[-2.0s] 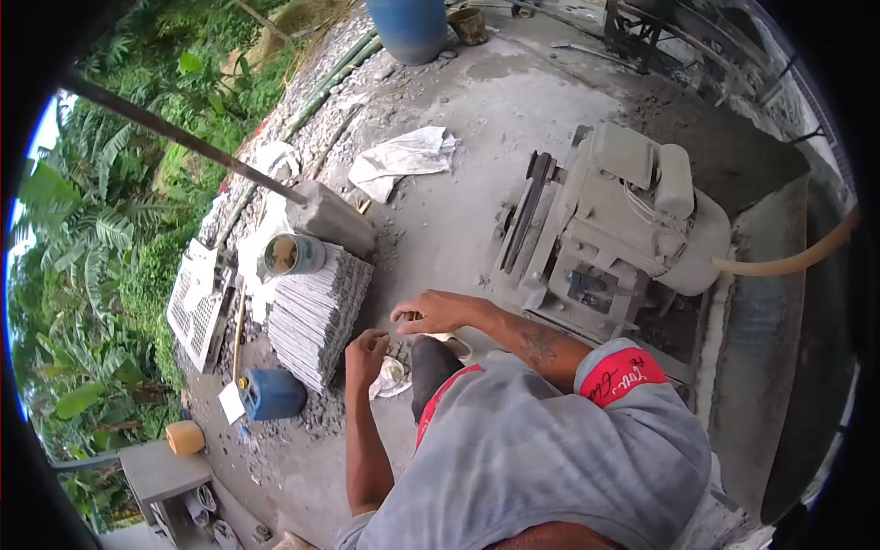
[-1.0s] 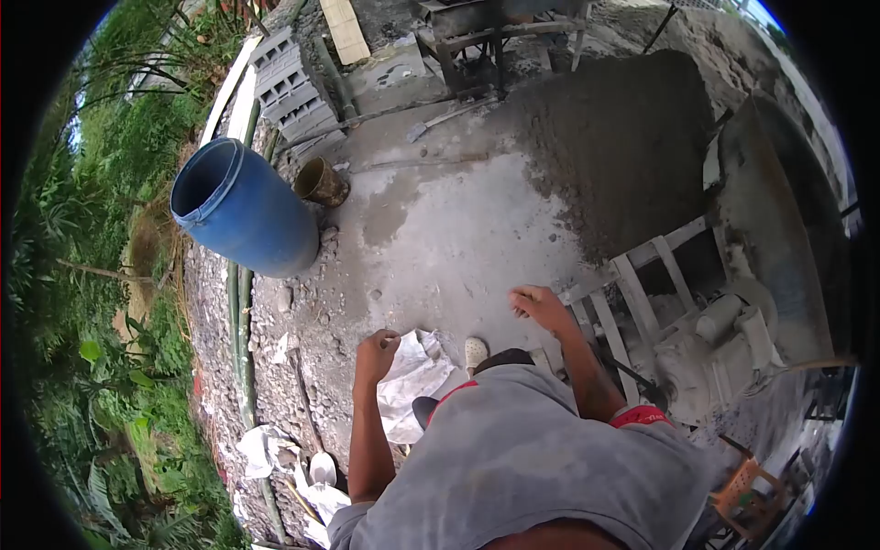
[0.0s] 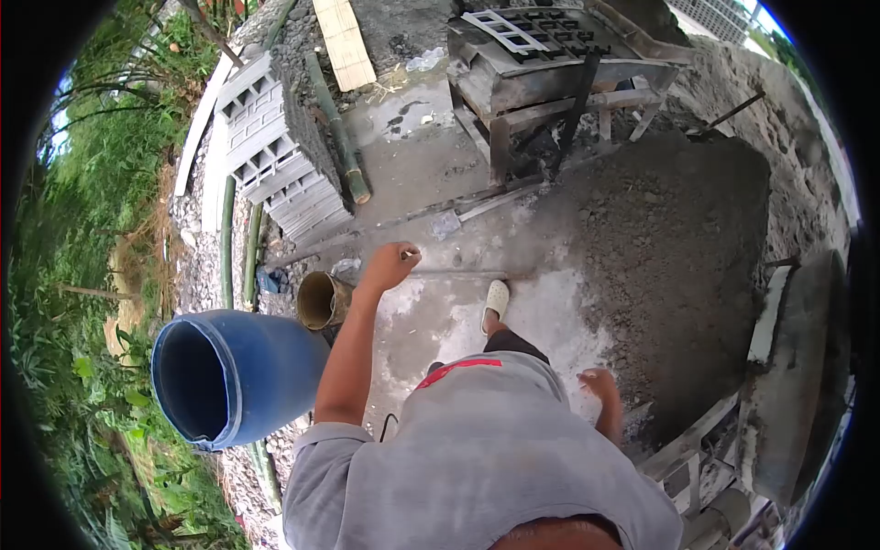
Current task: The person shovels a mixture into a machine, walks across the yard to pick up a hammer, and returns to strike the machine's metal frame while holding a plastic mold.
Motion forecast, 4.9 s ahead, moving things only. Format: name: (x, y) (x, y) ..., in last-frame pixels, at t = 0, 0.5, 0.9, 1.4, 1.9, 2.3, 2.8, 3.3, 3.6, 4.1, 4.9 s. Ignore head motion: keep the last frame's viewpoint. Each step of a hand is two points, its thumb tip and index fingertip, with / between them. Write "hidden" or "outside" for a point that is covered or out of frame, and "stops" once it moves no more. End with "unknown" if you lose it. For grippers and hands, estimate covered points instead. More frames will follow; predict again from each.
white ladder-shaped plastic mold: (507, 30) (507, 30) (507, 30) (499, 19) outside (610, 89) (677, 116) (606, 134) (586, 145) (598, 149) (587, 161)
left hand: (417, 259)/(414, 256) (378, 131)/(377, 132) (403, 73)/(402, 75) (420, 51)/(421, 55) outside (623, 35)/(623, 61) (677, 107)/(673, 119) (608, 129)/(607, 135) (584, 136)/(584, 145) (596, 142)/(592, 151) (588, 157)/(583, 164)
right hand: (579, 372)/(583, 371) (555, 166)/(557, 167) (501, 50)/(508, 46) (501, 21)/(509, 23) (537, 18)/(542, 18) (620, 139)/(625, 137) (667, 166)/(673, 165) (630, 168)/(635, 168) (623, 167)/(628, 160) (639, 170)/(645, 161) (641, 180)/(644, 173)

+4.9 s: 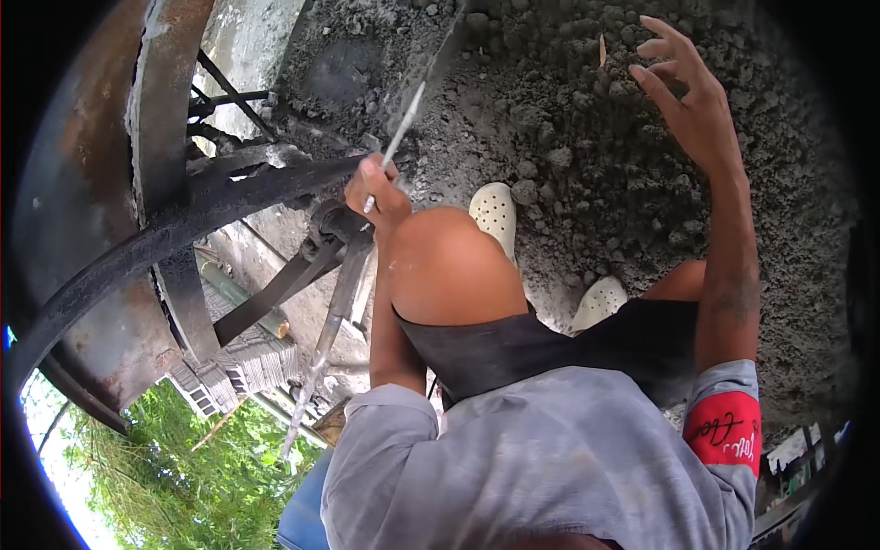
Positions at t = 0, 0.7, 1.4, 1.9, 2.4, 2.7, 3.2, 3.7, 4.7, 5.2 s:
white ladder-shaped plastic mold: (399, 137) (469, 99) (408, 72) (415, 27) (445, 8) (366, 5) (425, 40) (426, 51) (421, 47) (426, 33)
left hand: (369, 163)/(388, 182) (459, 120)/(445, 107) (392, 99)/(407, 94) (396, 33)/(401, 40) (423, 31)/(422, 29) (370, 23)/(383, 49) (408, 63)/(412, 49) (395, 69)/(396, 65) (403, 54)/(400, 56) (401, 60)/(403, 52)
right hand: (645, 81)/(641, 34) (521, 80)/(519, 66) (561, 87)/(565, 27) (694, 139)/(709, 83) (695, 149)/(702, 103) (684, 150)/(688, 106) (690, 147)/(694, 107) (703, 166)/(708, 129) (722, 181)/(730, 147) (725, 174)/(732, 143)

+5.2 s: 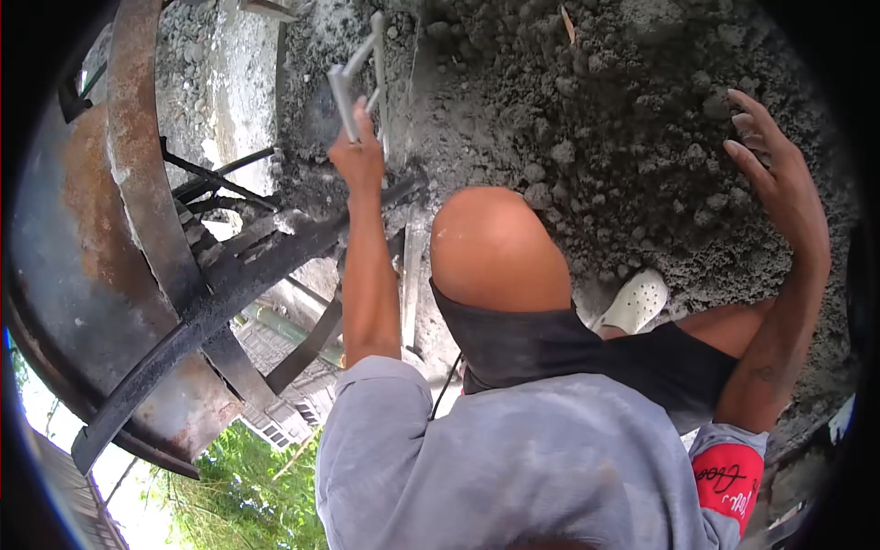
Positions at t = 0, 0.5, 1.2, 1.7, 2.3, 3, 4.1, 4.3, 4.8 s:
white ladder-shaped plastic mold: (366, 80) (233, 140) (355, 129) (371, 146) (358, 108) (415, 217) (368, 396) (388, 501) outside
left hand: (355, 113)/(357, 101) (230, 156)/(226, 137) (366, 127)/(355, 119) (391, 142)/(382, 132) (361, 109)/(346, 101) (399, 218)/(414, 220) (375, 439)/(384, 430) (389, 526)/(391, 516) outside
right hand: (734, 140)/(735, 96) (713, 129)/(712, 84) (701, 115)/(697, 72) (690, 120)/(682, 74) (688, 118)/(682, 68) (523, 120)/(506, 73) (417, 445)/(440, 342) outside/(590, 546) outside

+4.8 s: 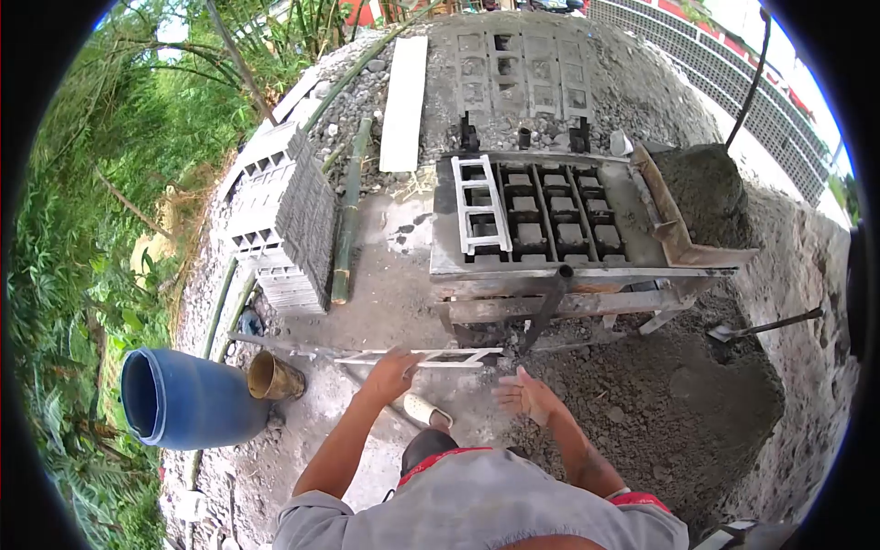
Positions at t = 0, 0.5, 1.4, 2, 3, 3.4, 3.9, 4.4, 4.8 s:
white ladder-shaped plastic mold: (424, 357) (403, 212) (481, 200) (468, 176) hidden hidden hidden hidden hidden
left hand: (413, 369)/(422, 356) (351, 253)/(353, 220) (328, 171)/(329, 162) (339, 169)/(341, 166) (460, 82)/(464, 83) (494, 85)/(499, 87) (569, 89)/(574, 92) (607, 88)/(610, 92) (632, 99)/(634, 102)
right hand: (525, 368)/(502, 381) (476, 209)/(466, 213) (518, 228)/(528, 233) (474, 152)/(491, 148) (465, 101)/(473, 102) (504, 84)/(511, 85) (541, 110)/(547, 118) (547, 144)/(546, 149) (659, 156)/(660, 162)

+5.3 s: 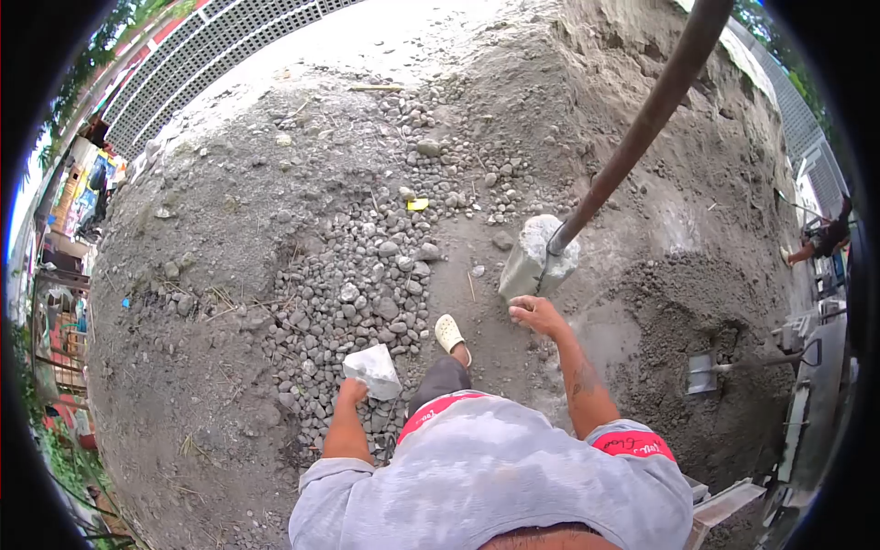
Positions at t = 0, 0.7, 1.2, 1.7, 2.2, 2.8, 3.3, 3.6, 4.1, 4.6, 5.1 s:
left hand: (367, 388)/(364, 389) (380, 147)/(380, 149) (397, 98)/(398, 100) (381, 30)/(380, 31) (362, 11)/(361, 12) (331, 31)/(330, 34) (323, 4)/(322, 5) (318, 18)/(317, 20) (286, 19)/(285, 20) (260, 31)/(259, 34) (234, 56)/(234, 58)
right hand: (511, 309)/(511, 303) (538, 108)/(538, 111) (502, 33)/(503, 37) (493, 47)/(495, 51) (452, 10)/(454, 14) outside (388, 0)/(390, 1) outside (323, 4)/(323, 5) (298, 15)/(298, 14) (240, 36)/(241, 37)

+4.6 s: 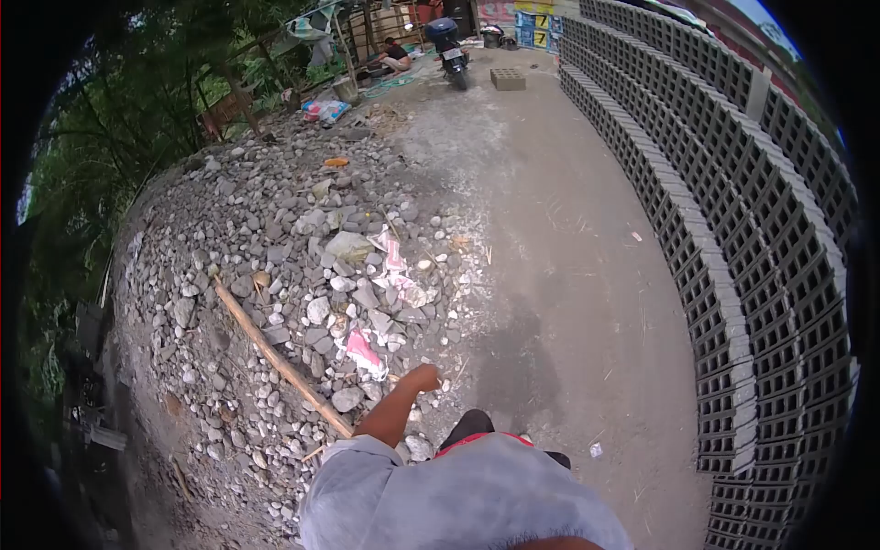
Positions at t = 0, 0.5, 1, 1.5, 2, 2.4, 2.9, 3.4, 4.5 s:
left hand: (438, 383)/(436, 376) (446, 272)/(444, 272) (473, 174)/(472, 176) (458, 138)/(453, 141) (444, 102)/(442, 104) (448, 89)/(445, 92) (449, 72)/(447, 74) (468, 63)/(466, 65) (510, 53)/(509, 54)
right hand: (575, 503)/(578, 505) (614, 258)/(614, 262) (591, 230)/(593, 235) (531, 108)/(532, 112) (540, 132)/(541, 135) (520, 87)/(521, 89) (512, 76)/(514, 79) (523, 67)/(524, 68) (562, 53)/(563, 55)

